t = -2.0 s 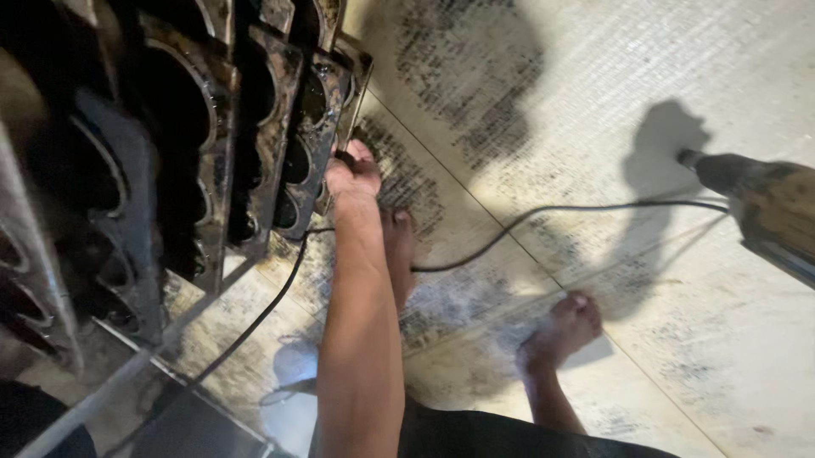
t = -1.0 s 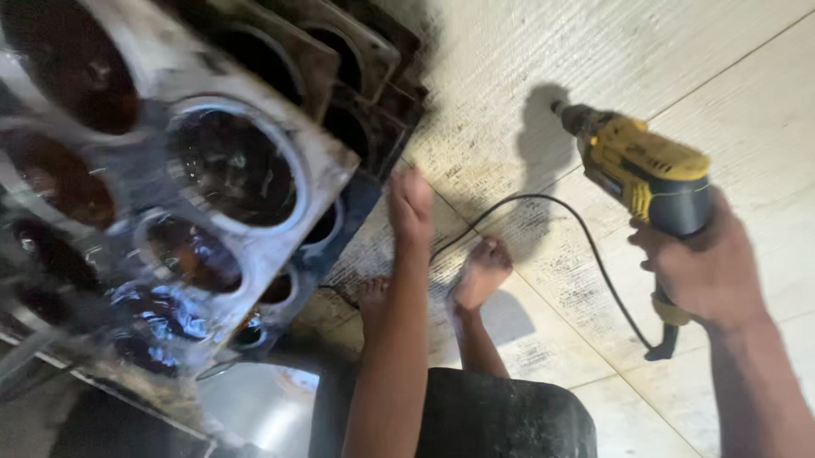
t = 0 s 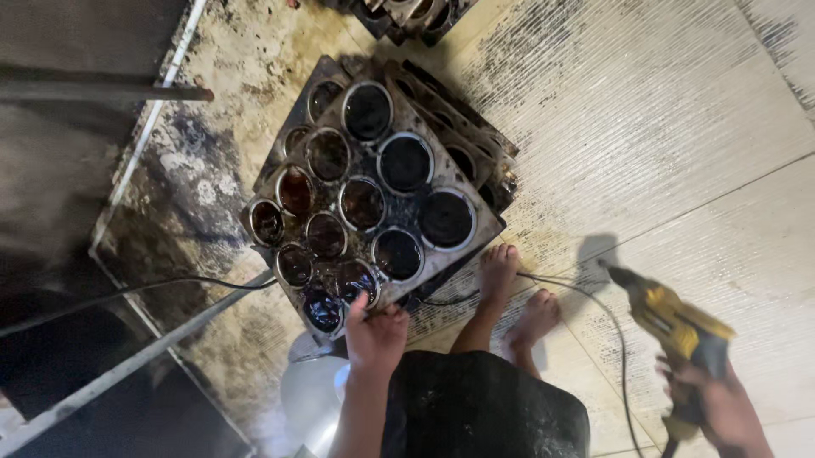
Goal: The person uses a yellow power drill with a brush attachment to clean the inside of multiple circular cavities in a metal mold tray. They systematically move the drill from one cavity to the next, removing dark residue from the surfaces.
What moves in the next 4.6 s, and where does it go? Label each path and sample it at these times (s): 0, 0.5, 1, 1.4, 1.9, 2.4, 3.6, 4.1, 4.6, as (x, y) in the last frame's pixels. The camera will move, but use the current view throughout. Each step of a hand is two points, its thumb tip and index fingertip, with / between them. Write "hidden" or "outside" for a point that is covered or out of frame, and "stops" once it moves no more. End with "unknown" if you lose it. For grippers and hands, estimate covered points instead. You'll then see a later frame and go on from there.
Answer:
yellow power drill: (681, 337) (702, 423) outside outside outside (676, 370) (637, 354) (645, 357) (654, 352)
twelve-cup metal mold tray: (362, 210) (374, 199) (653, 200) (722, 225) (686, 225) stops
left hand: (363, 295)/(374, 298) (325, 287)/(328, 298) (530, 238)/(527, 239) (620, 238)/(611, 245) (583, 226)/(574, 230) (615, 280)/(601, 285) (664, 340)/(638, 344) (677, 336)/(644, 333) (676, 334)/(657, 336)
right hand: (679, 367)/(683, 338) (685, 455)/(681, 421) outside outside outside (650, 401)/(692, 383) (622, 351)/(652, 358) (626, 357)/(641, 354) (631, 355)/(650, 356)

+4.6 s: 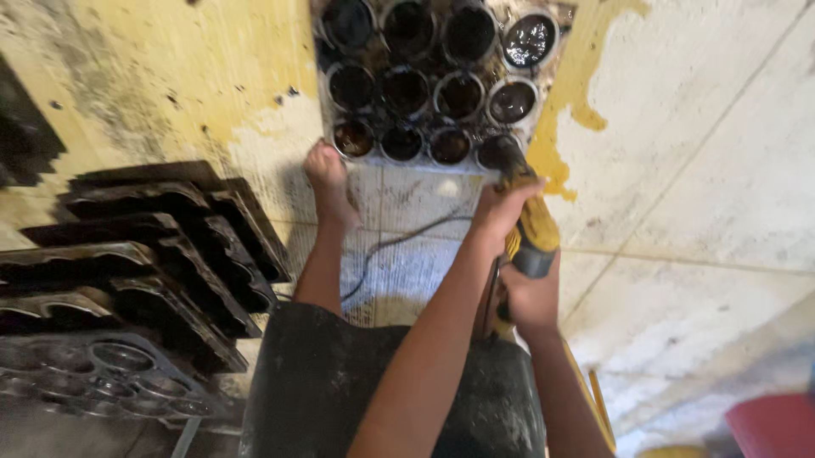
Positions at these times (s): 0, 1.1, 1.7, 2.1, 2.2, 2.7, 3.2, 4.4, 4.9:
yellow power drill: (530, 226) (530, 230) (531, 234) (537, 237) (532, 240) (483, 245) (472, 224) (464, 228) (466, 232)
left hand: (538, 185)/(532, 191) (545, 198)/(525, 202) (544, 194)/(537, 201) (545, 195)/(539, 200) (542, 195)/(537, 202) (490, 205)/(492, 206) (477, 190)/(478, 194) stops
right hand: (504, 266)/(524, 241) (500, 268)/(511, 247) (505, 271)/(514, 253) (509, 271)/(523, 249) (507, 271)/(521, 249) (463, 292)/(483, 257) (444, 263)/(464, 244) (440, 272)/(464, 241) (434, 269)/(455, 253)

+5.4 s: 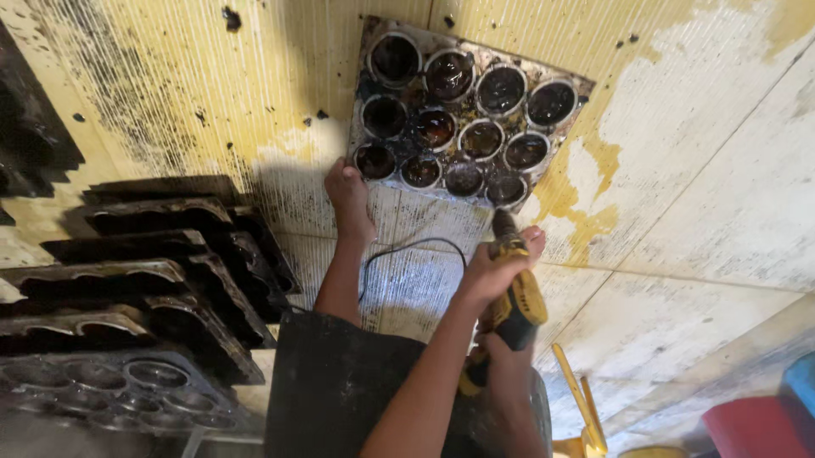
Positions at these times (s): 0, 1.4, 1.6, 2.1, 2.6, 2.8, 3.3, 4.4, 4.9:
yellow power drill: (514, 293) (511, 276) (462, 269) (441, 237) (445, 238) (440, 238) (443, 231) (370, 220) (383, 219)
left hand: (532, 255)/(519, 250) (525, 244)/(522, 242) (467, 238)/(464, 233) (445, 206)/(450, 204) (448, 201)/(451, 205) (444, 199)/(451, 200) (442, 197)/(450, 196) (371, 187)/(383, 184) (387, 183)/(397, 184)
right hand: (484, 333)/(497, 313) (481, 319)/(497, 296) (449, 320)/(467, 285) (414, 281)/(431, 261) (415, 281)/(428, 260) (421, 274)/(440, 243) (423, 272)/(448, 228) (358, 269)/(370, 208) (358, 264)/(397, 202)

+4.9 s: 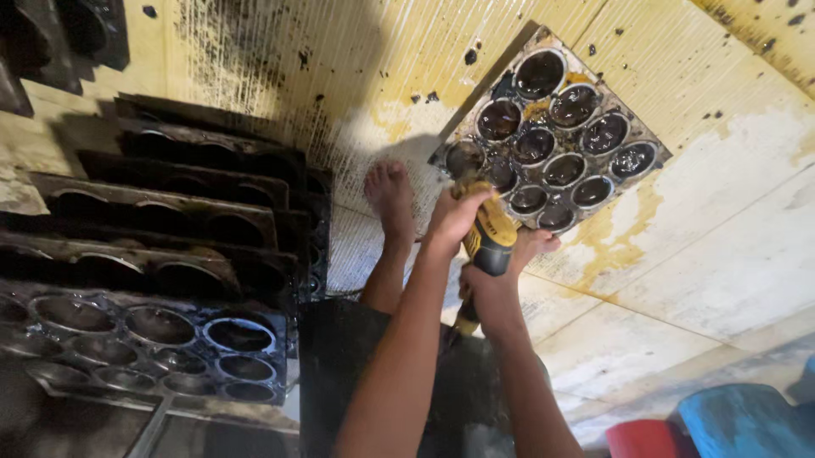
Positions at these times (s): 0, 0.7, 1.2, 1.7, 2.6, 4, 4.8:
yellow power drill: (489, 232) (484, 237) (482, 236) (483, 233) (527, 203) (513, 197) (552, 228)
left hand: (491, 196)/(493, 197) (491, 200)/(491, 206) (486, 195)/(490, 197) (486, 194)/(492, 196) (529, 166)/(528, 169) (515, 159)/(520, 162) (554, 199)/(553, 200)
right hand: (474, 273)/(525, 222) (469, 271)/(543, 219) (467, 273)/(496, 228) (469, 269)/(486, 234) (503, 241)/(518, 222) (500, 240)/(519, 212) (532, 258)/(541, 240)

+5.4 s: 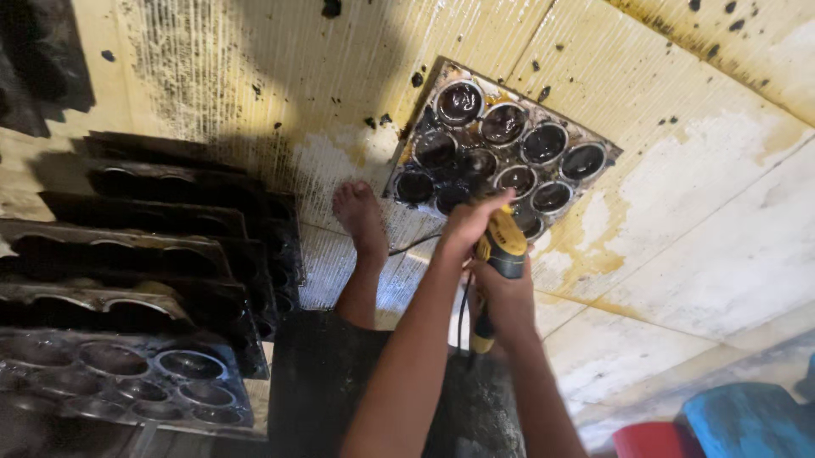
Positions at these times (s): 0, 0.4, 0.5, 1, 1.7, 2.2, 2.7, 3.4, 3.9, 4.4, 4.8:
yellow power drill: (500, 239) (501, 244) (505, 240) (509, 257) (544, 263) (545, 257) (548, 260) (576, 275) (578, 270) (581, 267) (557, 286)
left hand: (508, 193)/(507, 204) (508, 198)/(508, 211) (511, 201)/(509, 211) (522, 224)/(512, 228) (557, 226)/(545, 232) (552, 217)/(544, 227) (554, 222)/(545, 229) (592, 244)/(562, 246) (588, 239)/(567, 242) (590, 234)/(568, 242) (570, 250)/(553, 248)
right hand: (475, 263)/(491, 246) (482, 266)/(499, 243) (481, 269)/(494, 250) (491, 281)/(489, 274) (522, 287)/(532, 276) (526, 284)/(540, 265) (529, 289)/(531, 273) (559, 305)/(563, 294) (563, 303)/(564, 292) (568, 296)/(571, 287) (543, 313)/(553, 293)

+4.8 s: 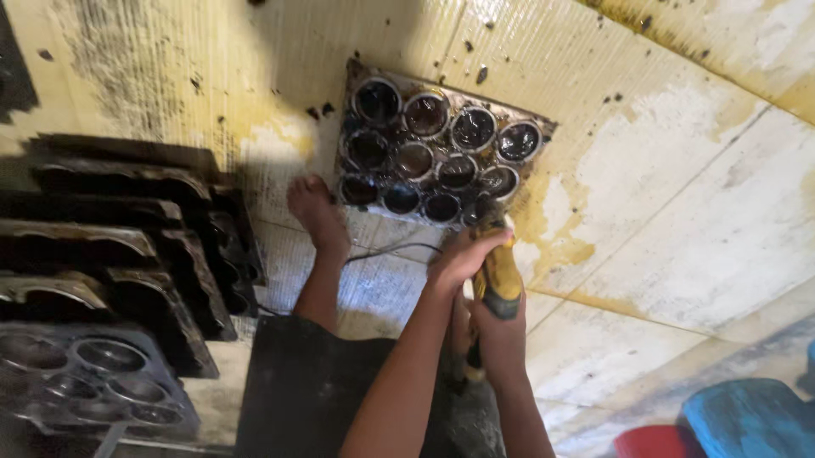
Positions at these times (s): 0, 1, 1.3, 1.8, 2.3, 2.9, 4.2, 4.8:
yellow power drill: (497, 270) (488, 261) (543, 222) (547, 213) (548, 216) (552, 207) (486, 207) (486, 201)
left hand: (510, 232)/(501, 234) (496, 211)/(488, 215) (554, 182)/(546, 195) (555, 169)/(547, 188) (553, 167)/(546, 183) (558, 168)/(541, 185) (490, 153)/(485, 172) (487, 155)/(488, 175)
right hand: (474, 296)/(488, 276) (467, 280)/(469, 265) (515, 253)/(525, 243) (528, 247)/(531, 238) (525, 243)/(538, 227) (528, 238)/(531, 231) (454, 221)/(464, 212) (454, 230)/(464, 218)

